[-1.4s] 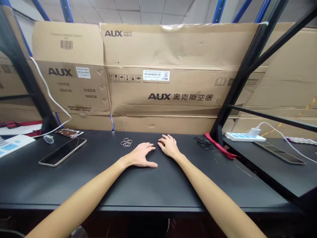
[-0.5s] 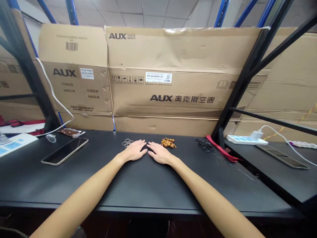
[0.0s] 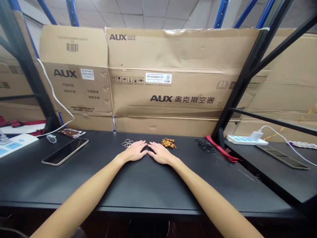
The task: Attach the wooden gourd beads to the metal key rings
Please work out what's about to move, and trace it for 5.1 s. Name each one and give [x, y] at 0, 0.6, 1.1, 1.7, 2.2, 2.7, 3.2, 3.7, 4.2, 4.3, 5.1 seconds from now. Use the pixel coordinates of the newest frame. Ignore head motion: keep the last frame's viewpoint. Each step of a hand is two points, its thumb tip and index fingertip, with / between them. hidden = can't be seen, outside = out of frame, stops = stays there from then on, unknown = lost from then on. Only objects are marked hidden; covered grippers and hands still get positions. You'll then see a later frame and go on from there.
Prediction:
left hand: [147, 151]/[147, 144] [148, 150]/[147, 144] [148, 150]/[147, 144] [145, 148]/[146, 147] [148, 149]/[147, 150] [147, 149]/[148, 151] [147, 149]/[147, 147] [147, 149]/[146, 150] stops
right hand: [148, 152]/[147, 145] [152, 149]/[149, 146] [156, 148]/[151, 145] [155, 146]/[151, 144] [156, 148]/[150, 144] [154, 149]/[154, 148] [153, 150]/[153, 149] [153, 149]/[153, 150] [153, 149]/[153, 149] [153, 149]/[153, 149] [152, 147]/[151, 147]

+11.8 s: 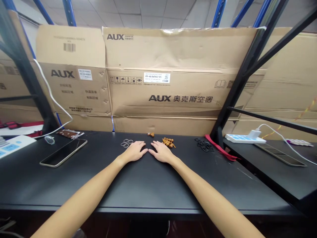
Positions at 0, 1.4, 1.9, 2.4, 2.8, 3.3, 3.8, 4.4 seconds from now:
right hand: [149, 150]/[151, 143] [161, 143]/[161, 141] [159, 147]/[154, 142] [158, 145]/[159, 144] [154, 147]/[152, 146] [156, 151]/[153, 148] [154, 148]/[153, 149] [152, 144]/[151, 144]

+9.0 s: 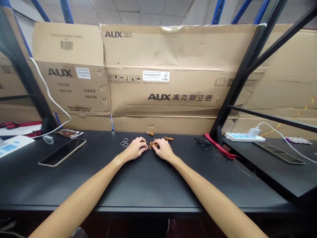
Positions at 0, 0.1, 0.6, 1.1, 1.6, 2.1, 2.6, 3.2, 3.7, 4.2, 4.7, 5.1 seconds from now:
wooden gourd bead charm: [152, 145] [150, 145] [151, 145] [152, 145] [152, 144] [149, 145] [151, 143] [150, 140] [150, 136] stops

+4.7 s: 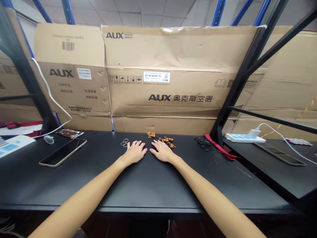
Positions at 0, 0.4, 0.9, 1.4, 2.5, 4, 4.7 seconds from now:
metal key ring: [126, 145] [131, 146] [138, 147] [145, 148] hidden [147, 144] [147, 146]
left hand: [146, 149]/[145, 145] [148, 150]/[149, 145] [148, 150]/[147, 151] [147, 151]/[148, 147] stops

